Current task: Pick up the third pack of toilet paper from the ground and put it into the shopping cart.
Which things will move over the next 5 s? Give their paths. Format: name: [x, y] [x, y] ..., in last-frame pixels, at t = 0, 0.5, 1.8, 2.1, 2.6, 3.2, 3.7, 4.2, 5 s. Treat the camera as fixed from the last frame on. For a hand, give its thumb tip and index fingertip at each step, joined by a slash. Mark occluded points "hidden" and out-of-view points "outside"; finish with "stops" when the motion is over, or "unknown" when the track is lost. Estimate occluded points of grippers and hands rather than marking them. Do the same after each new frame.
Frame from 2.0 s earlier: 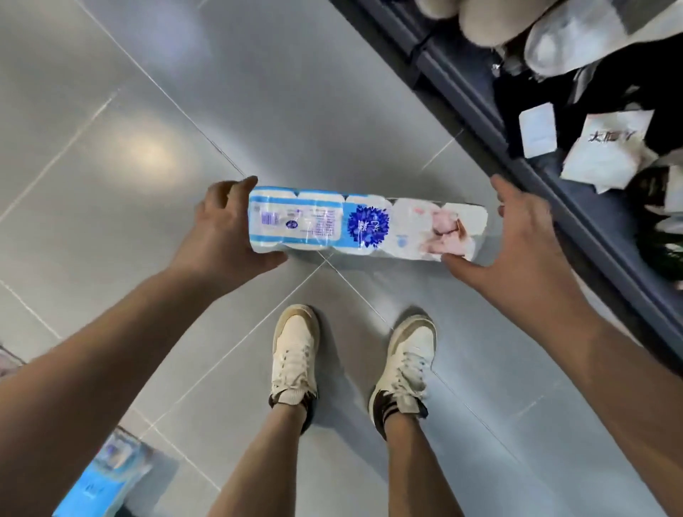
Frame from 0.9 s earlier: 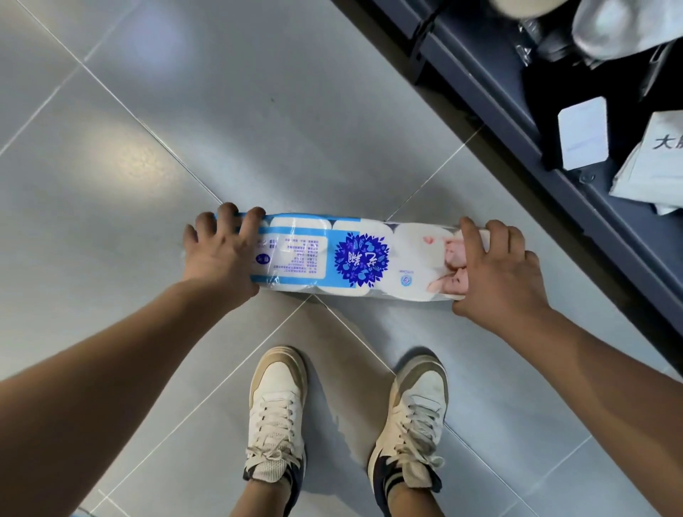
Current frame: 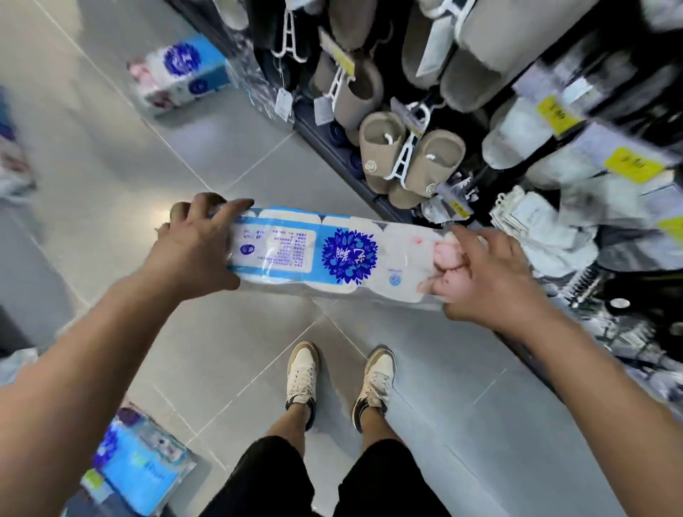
blue and white toilet paper pack: [344, 257] [421, 241] hidden hidden hidden hidden hidden hidden hidden
left hand: [234, 285]/[247, 203] outside unknown
right hand: [446, 310]/[452, 225] outside unknown

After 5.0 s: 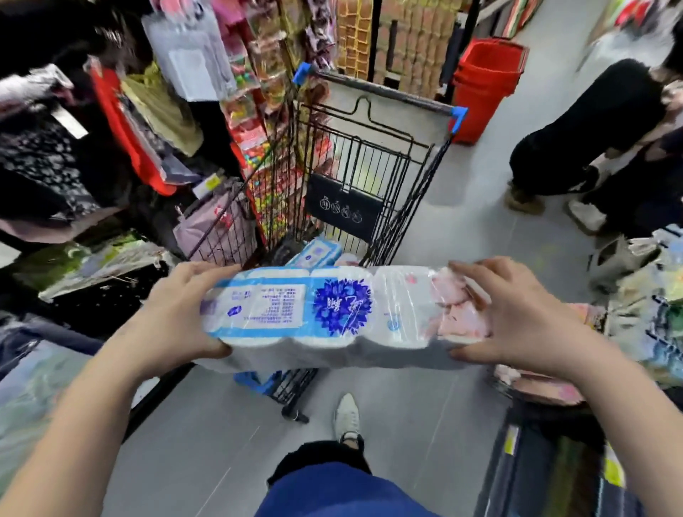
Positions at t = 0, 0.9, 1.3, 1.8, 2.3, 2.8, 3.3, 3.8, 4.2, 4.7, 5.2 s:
blue and white toilet paper pack: [341, 316] [277, 215] [262, 221] [261, 245] [264, 264] [263, 271] stops
left hand: [226, 352]/[241, 266] [227, 242]/[192, 208] [231, 249]/[188, 224] [226, 275]/[196, 247] [234, 293]/[202, 266] [230, 308]/[206, 287] [241, 300]/[209, 286] [251, 299]/[218, 286] [309, 284]/[279, 292] [342, 288]/[335, 303] [339, 311]/[330, 325]
right hand: [457, 362]/[448, 266] [336, 177]/[313, 146] [312, 181]/[284, 154] [301, 211]/[277, 182] [307, 228]/[279, 205] [297, 237]/[274, 218] [294, 233]/[273, 211] [315, 233]/[296, 203] [350, 246]/[340, 244] [380, 230]/[368, 256] [373, 255]/[361, 273]

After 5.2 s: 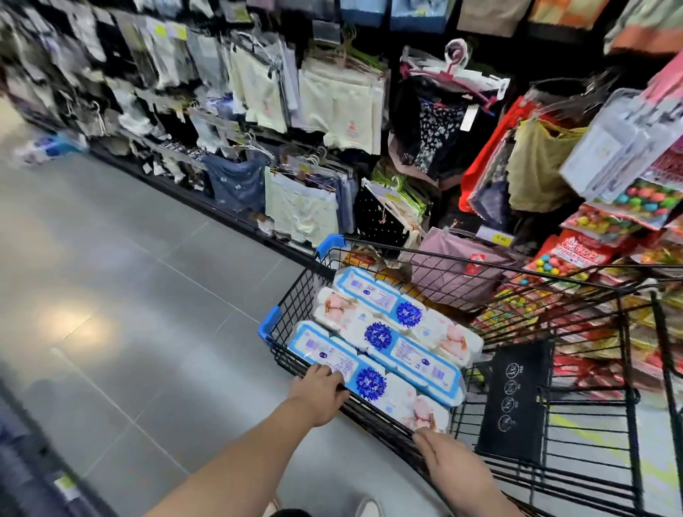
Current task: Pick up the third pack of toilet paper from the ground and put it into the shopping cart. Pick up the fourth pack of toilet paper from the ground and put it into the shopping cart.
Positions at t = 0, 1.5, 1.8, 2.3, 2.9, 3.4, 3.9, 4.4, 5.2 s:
black wire shopping cart with blue corners: [464, 368] [264, 282] [222, 249] [157, 215] [96, 184] [61, 157] outside stops
left hand: [348, 388]/[339, 381] [159, 311]/[172, 287] [121, 286]/[137, 259] [68, 257]/[87, 234] [27, 225]/[54, 205] [7, 197]/[26, 189] outside outside outside
right hand: [415, 426]/[408, 420] [207, 318]/[219, 330] [166, 283]/[185, 296] [115, 249]/[132, 263] [75, 219]/[95, 227] [40, 184]/[55, 197] outside outside outside

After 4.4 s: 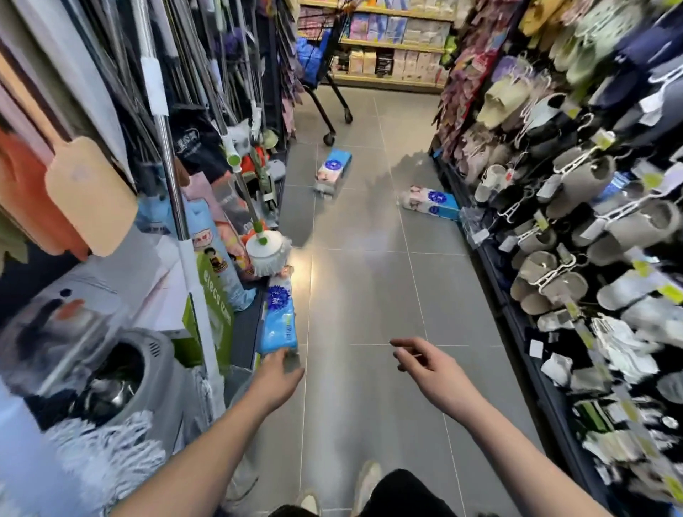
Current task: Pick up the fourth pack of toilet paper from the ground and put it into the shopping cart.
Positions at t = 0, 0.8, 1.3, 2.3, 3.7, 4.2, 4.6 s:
blue and white toilet paper pack: [279, 311] [279, 311] [279, 311] [279, 311] [280, 307] [302, 322] [304, 323]
left hand: [300, 369]/[290, 352] [318, 262]/[301, 259] [287, 239]/[273, 243] [302, 262]/[292, 279] [288, 335]/[288, 342] [310, 348]/[309, 359] [293, 348]/[289, 363]
right hand: [398, 352]/[390, 347] [382, 208]/[376, 209] [340, 176]/[335, 177] [305, 197]/[301, 199] [285, 279]/[291, 277] [306, 292]/[309, 285] [289, 296]/[289, 286]

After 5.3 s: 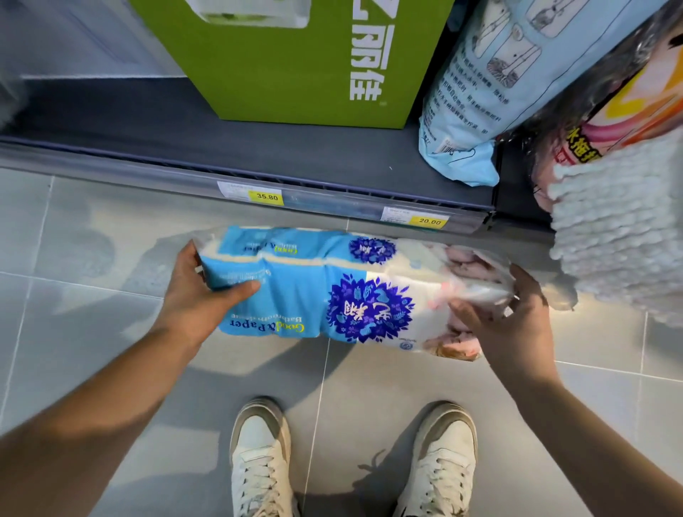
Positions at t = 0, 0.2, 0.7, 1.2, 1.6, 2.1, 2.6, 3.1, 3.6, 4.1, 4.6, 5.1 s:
blue and white toilet paper pack: [357, 293] [354, 315] [356, 341] [340, 329] outside hidden hidden hidden hidden hidden hidden hidden
left hand: [261, 289]/[223, 251] [251, 348]/[192, 279] [260, 361]/[254, 279] [222, 359]/[220, 277] outside unknown
right hand: [450, 304]/[506, 264] [445, 375]/[511, 316] [436, 391]/[466, 304] [442, 385]/[474, 286] outside/[518, 179] unknown

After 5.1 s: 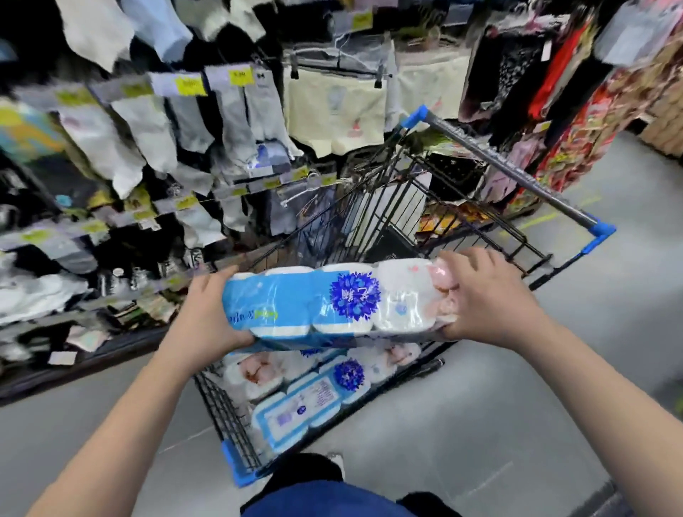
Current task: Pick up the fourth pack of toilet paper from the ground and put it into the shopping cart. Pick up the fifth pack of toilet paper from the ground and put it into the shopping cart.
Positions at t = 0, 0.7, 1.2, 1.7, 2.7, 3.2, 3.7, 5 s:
blue and white toilet paper pack: [344, 302] [354, 352] [364, 355] [367, 348] [367, 348] hidden hidden hidden
left hand: [254, 339]/[236, 269] [304, 415]/[254, 369] [317, 420]/[260, 378] [301, 378]/[245, 354] unknown
right hand: [419, 341]/[439, 254] [419, 348]/[399, 296] [420, 353]/[394, 300] [361, 296]/[349, 268] outside unknown

